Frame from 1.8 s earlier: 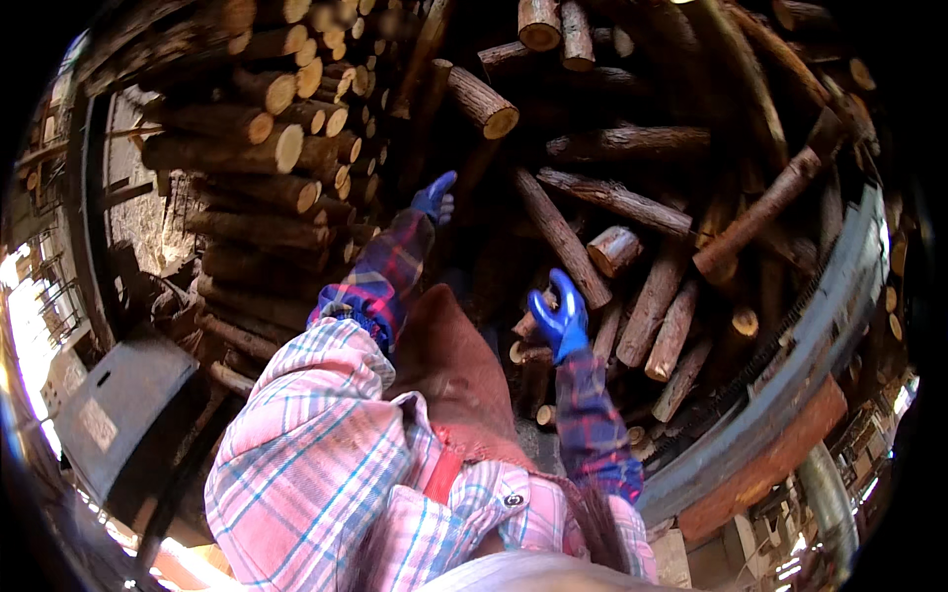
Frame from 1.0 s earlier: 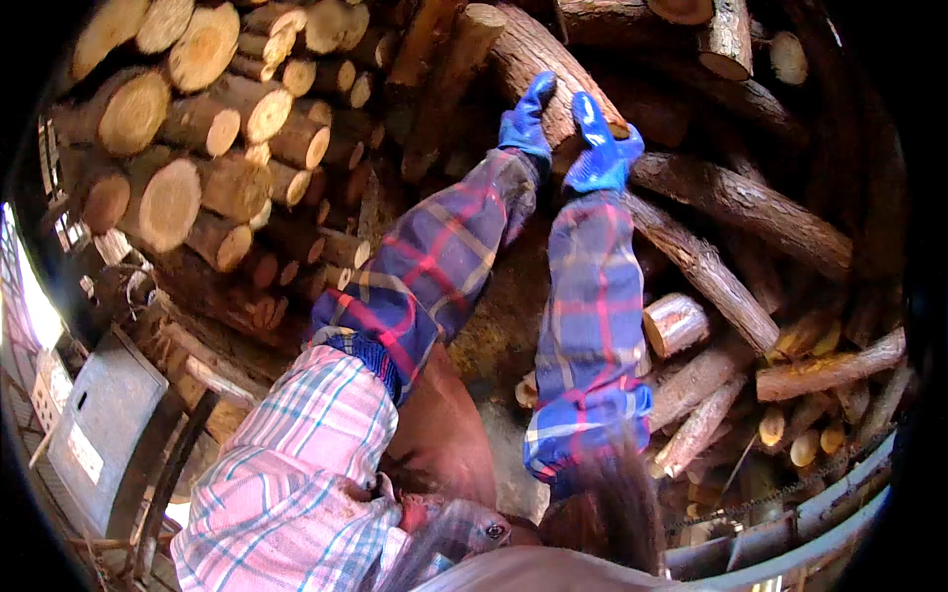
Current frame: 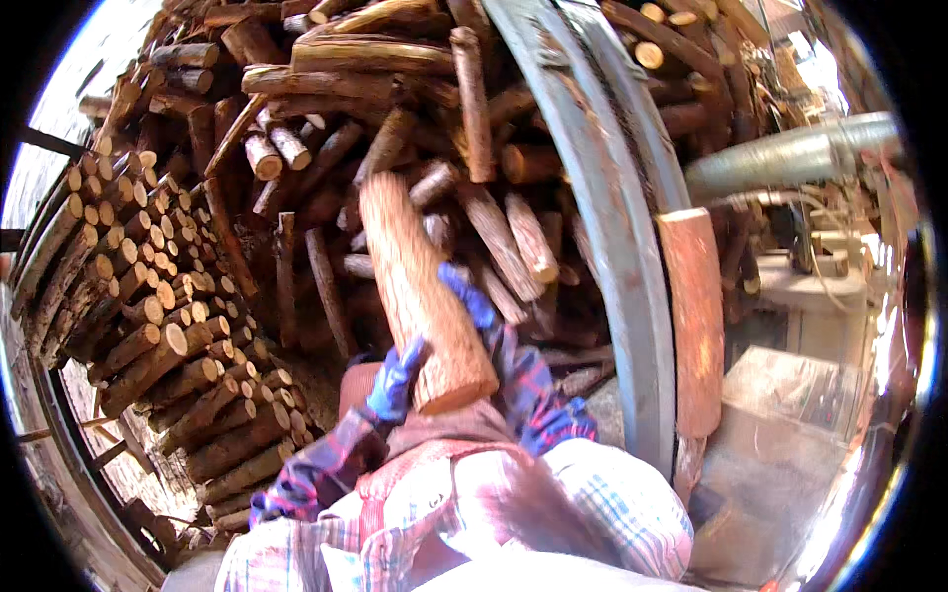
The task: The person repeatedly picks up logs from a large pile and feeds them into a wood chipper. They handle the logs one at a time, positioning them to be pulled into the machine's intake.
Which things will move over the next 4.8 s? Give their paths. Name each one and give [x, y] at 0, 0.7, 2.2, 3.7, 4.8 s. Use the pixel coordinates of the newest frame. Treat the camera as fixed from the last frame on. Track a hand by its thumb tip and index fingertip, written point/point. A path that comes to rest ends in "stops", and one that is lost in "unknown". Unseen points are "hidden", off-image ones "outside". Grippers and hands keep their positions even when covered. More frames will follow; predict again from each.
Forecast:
thick reddish log: [422, 296] [673, 171] [696, 384] stops
long thick rough-barked log: [501, 244] [501, 244] [501, 244] [498, 238] [684, 303]
left hand: [416, 342]/[430, 345] [416, 406]/[390, 391] [416, 329]/[416, 335] [494, 285]/[478, 265] [377, 390]/[374, 394]
right hand: [442, 292]/[421, 288] [664, 162]/[683, 129] [539, 301]/[546, 300] [540, 263]/[523, 230] [501, 300]/[522, 260]

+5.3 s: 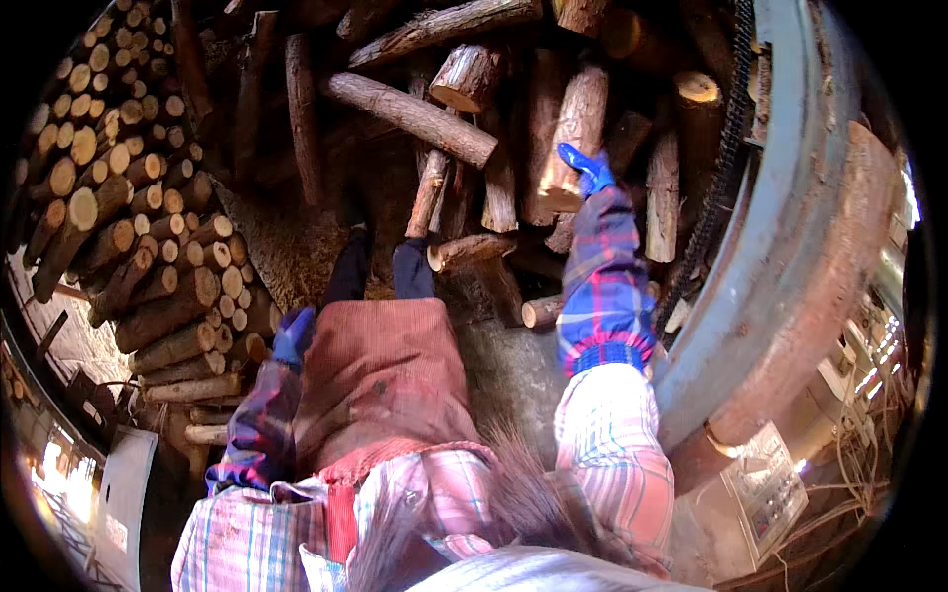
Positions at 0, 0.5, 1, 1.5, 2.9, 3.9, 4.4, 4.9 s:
pale brown log: [575, 133] [465, 299] [662, 404] [439, 167] [819, 231] stops
straight brown log: [412, 118] [412, 118] [412, 118] [412, 118] [412, 118] [375, 270] hidden [840, 95]
left hand: [308, 310]/[311, 308] [387, 175]/[443, 193] [538, 541]/[632, 560] [366, 175]/[495, 107] [317, 277]/[323, 266] [347, 240]/[374, 236] unknown
right hand: [567, 149]/[586, 141] [494, 420]/[513, 360] [676, 522]/outside [476, 535]/[611, 342] [451, 249]/[464, 201] [374, 288]/[379, 276] unknown

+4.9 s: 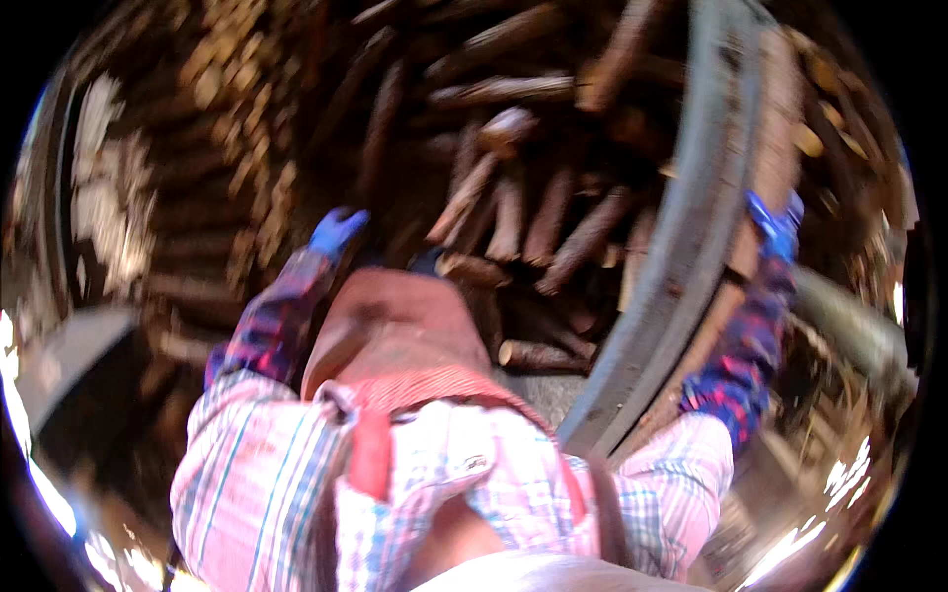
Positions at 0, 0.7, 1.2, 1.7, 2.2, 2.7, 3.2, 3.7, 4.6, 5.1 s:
straight brown log: [770, 148] [732, 268] [675, 370] [675, 370] hidden hidden hidden hidden hidden hidden
slender brown log: [381, 130] [383, 207] [386, 246] [769, 98] [762, 79] [761, 252] [761, 252] [761, 252] [761, 252] hidden
brown rough-barked log: hidden hidden hidden hidden hidden hidden hidden [322, 192] [490, 169] [834, 130]
left hand: [363, 218]/[361, 218] [392, 129]/[367, 118] [391, 224]/[399, 232] [636, 116]/[628, 65] [336, 228]/[337, 230] [334, 236]/[334, 239] [331, 214]/[332, 216] [334, 218]/[345, 213] [476, 172]/[494, 177] [684, 128]/[655, 55]
right hand: [751, 188]/[778, 179] [426, 314]/[446, 306] [375, 281]/[396, 266] [736, 100]/[752, 92] [750, 107]/[776, 101] [527, 177]/[546, 146] [449, 283]/[458, 287] [411, 271]/[415, 267] [443, 300]/[480, 270] [782, 102]/[828, 108]

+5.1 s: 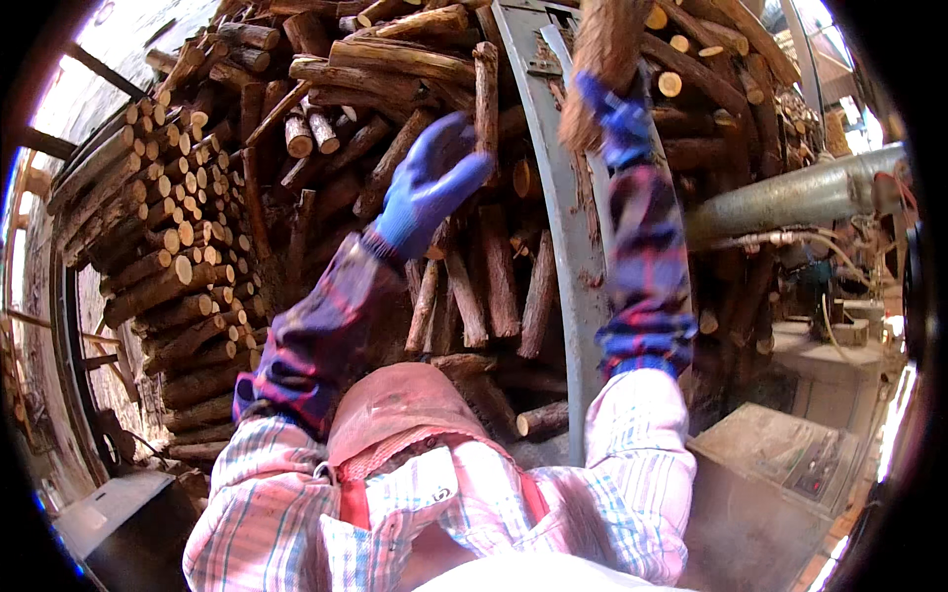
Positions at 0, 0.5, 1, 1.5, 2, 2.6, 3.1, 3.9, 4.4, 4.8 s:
brown rough-barked log: [604, 67] [628, 78] [533, 105] [533, 105] [533, 105] [533, 105] [533, 105] hidden hidden hidden
long log with flaky bark: [427, 208] [427, 208] [427, 208] [438, 213] [426, 289] [474, 159] [620, 13] [649, 312] stops
knotty partly peeled log: [299, 237] [299, 237] [299, 237] [299, 237] [299, 237] [299, 237] [299, 237] [299, 237] [300, 234] [311, 213]
left hand: [476, 166]/[456, 127] [321, 397]/[319, 397] [330, 333]/[331, 335] [301, 373]/[306, 379] [356, 281]/[355, 250] [462, 177]/[462, 157] [359, 237]/[345, 224] [324, 265]/[308, 266] [309, 258]/[293, 247] [321, 230]/[334, 229]
right hand: [574, 83]/[621, 51] [632, 108]/[636, 102] [428, 241]/[437, 211] [437, 211]/[431, 187] [405, 262]/[401, 277] [436, 289]/[483, 261] [612, 52]/[628, 39] [430, 263]/[444, 240] [402, 342]/[420, 330] [327, 297]/[353, 280]

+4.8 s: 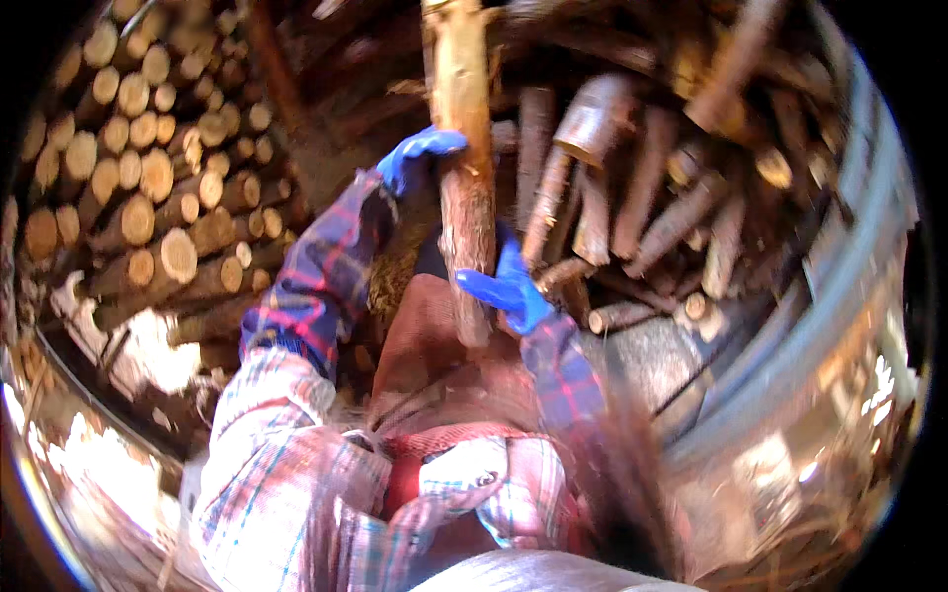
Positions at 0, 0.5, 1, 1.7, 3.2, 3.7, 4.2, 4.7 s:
knotty partly peeled log: [464, 163] [800, 541] [775, 467] [766, 415] [805, 411] [844, 455] [842, 307] [775, 397]
left hand: [442, 143]/[463, 136] [740, 505]/[804, 430] [663, 474]/[667, 469] [675, 424]/[674, 406] [760, 406]/[760, 385] [817, 534]/[846, 515] [501, 330]/[485, 298] [499, 277]/[498, 278]
right hand: [468, 282]/[494, 226] [756, 521]/[820, 452] [734, 425]/[747, 396] [767, 502]/[771, 500] [699, 450]/[749, 436] [835, 449]/[871, 424] [822, 334]/[849, 316] [555, 280]/[568, 259]

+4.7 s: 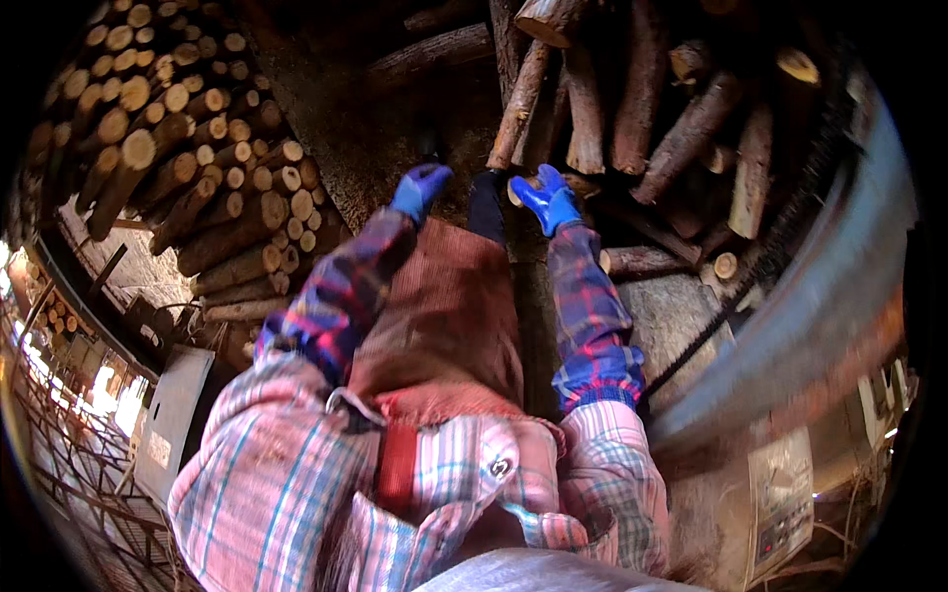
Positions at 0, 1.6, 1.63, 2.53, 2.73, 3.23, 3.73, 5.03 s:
thin orange-patched log: [518, 104] hidden hidden hidden hidden [797, 410] [797, 410] hidden
slim reddish-brown log: [585, 111] [585, 111] [585, 111] [585, 111] [567, 88] [539, 211] [514, 331] hidden

